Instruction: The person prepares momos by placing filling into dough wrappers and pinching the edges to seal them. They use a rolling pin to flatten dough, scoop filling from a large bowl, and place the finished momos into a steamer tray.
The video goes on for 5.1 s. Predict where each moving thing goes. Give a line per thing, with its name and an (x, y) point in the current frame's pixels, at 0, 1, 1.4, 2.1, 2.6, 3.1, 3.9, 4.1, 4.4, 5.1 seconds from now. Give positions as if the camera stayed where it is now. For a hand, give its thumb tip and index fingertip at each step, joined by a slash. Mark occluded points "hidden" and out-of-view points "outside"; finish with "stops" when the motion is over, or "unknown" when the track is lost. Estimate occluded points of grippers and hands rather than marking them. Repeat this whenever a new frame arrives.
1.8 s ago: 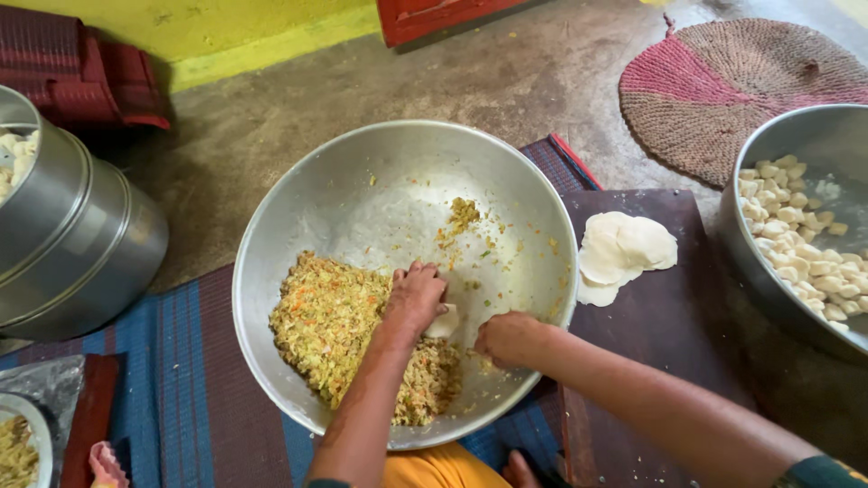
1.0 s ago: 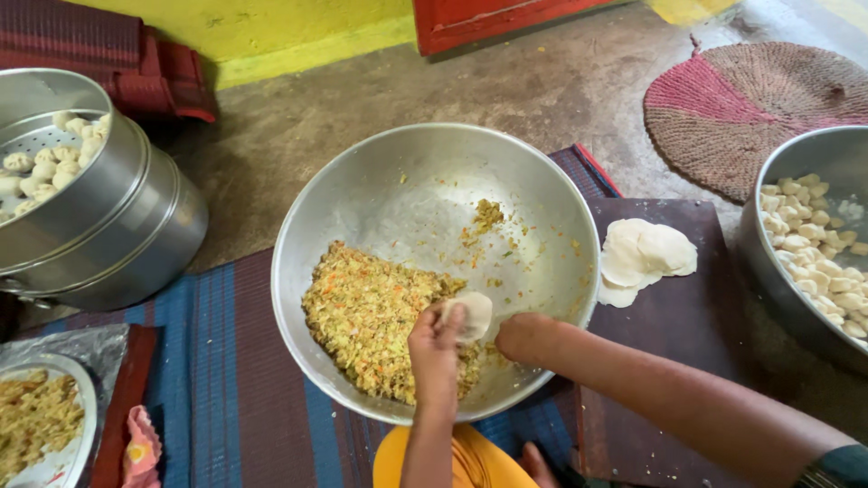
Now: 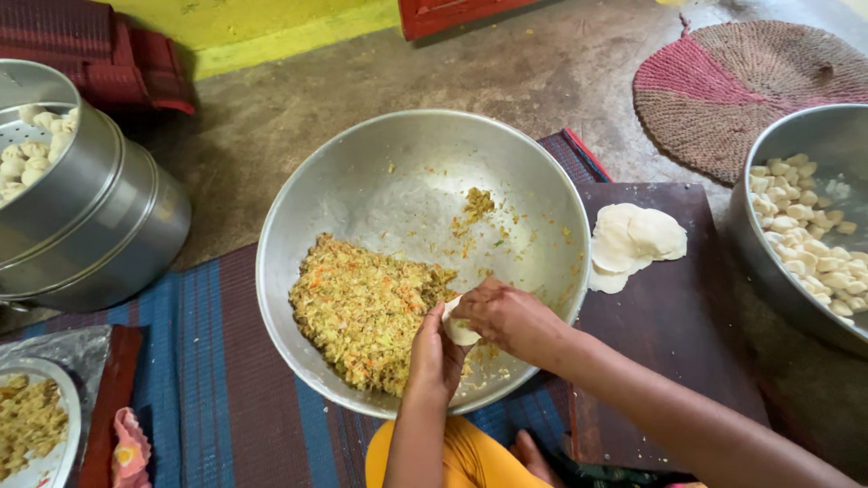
round white dough wrapper: (458, 323) (474, 313) (484, 349) (553, 417) outside outside outside outside outside outside
small portion of vegetable filling: (494, 310) (474, 313) (488, 348) (551, 411) outside outside outside outside outside outside
left hand: (438, 307)/(458, 300) (452, 306)/(471, 299) (466, 345)/(483, 329) (528, 413)/(536, 386) outside/(664, 449) outside/(732, 473) outside outside outside outside
right hand: (472, 328)/(454, 311) (543, 267)/(511, 274) (543, 351)/(514, 333) (592, 413)/(586, 396) (731, 485)/(712, 461) outside outside outside outside outside

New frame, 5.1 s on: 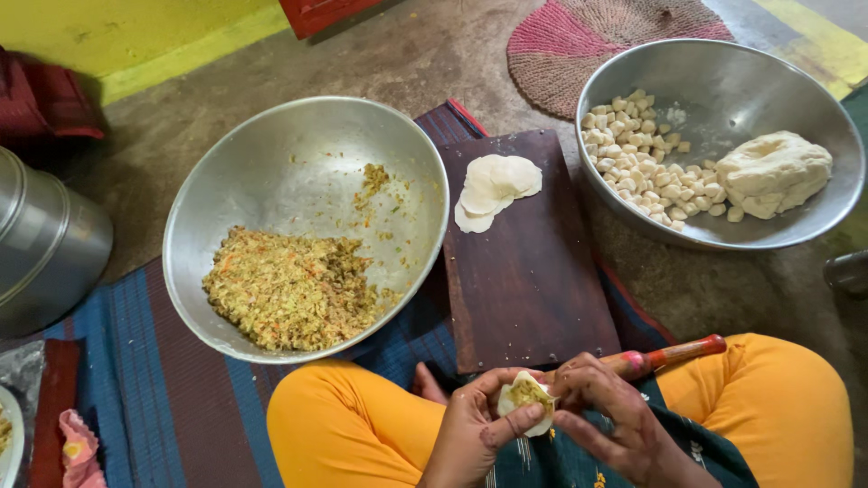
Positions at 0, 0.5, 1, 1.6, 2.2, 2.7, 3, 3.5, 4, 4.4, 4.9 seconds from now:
left hand: (541, 407)/(541, 380) (543, 412)/(540, 382) (522, 376)/(542, 372) (533, 400)/(538, 383) (532, 399)/(540, 378) (528, 398)/(540, 378) (529, 406)/(541, 379) (531, 407)/(543, 387) (528, 388)/(546, 381) (528, 397)/(545, 387) (531, 397)/(547, 388)
right hand: (564, 416)/(558, 398) (554, 408)/(555, 389) (563, 397)/(562, 393) (555, 408)/(550, 380) (554, 407)/(555, 383) (552, 409)/(553, 394) (546, 409)/(548, 404) (545, 413)/(541, 388) (546, 412)/(555, 395) (557, 411)/(545, 392) (553, 414)/(542, 395)

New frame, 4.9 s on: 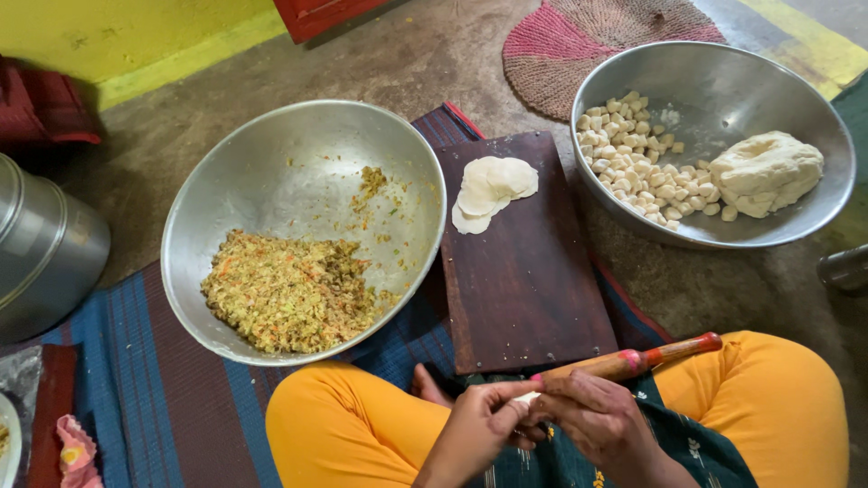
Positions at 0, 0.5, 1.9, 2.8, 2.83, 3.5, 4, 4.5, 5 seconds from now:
round white dough wrapper: (528, 400) (530, 400) (525, 398) (524, 409) (524, 409) (506, 388) (496, 379) (381, 357) outside
left hand: (528, 398)/(543, 389) (495, 370)/(547, 394) (494, 367)/(538, 392) (495, 368)/(536, 404) (494, 369)/(536, 403) (475, 364)/(520, 381) (476, 364)/(509, 372) (365, 348)/(388, 346) (75, 256)/(90, 251)
right hand: (549, 414)/(538, 396) (538, 404)/(554, 388) (545, 401)/(545, 386) (548, 408)/(535, 395) (549, 409)/(536, 395) (550, 403)/(523, 376) (558, 402)/(527, 348) (542, 391)/(520, 357) (615, 321)/(607, 307)

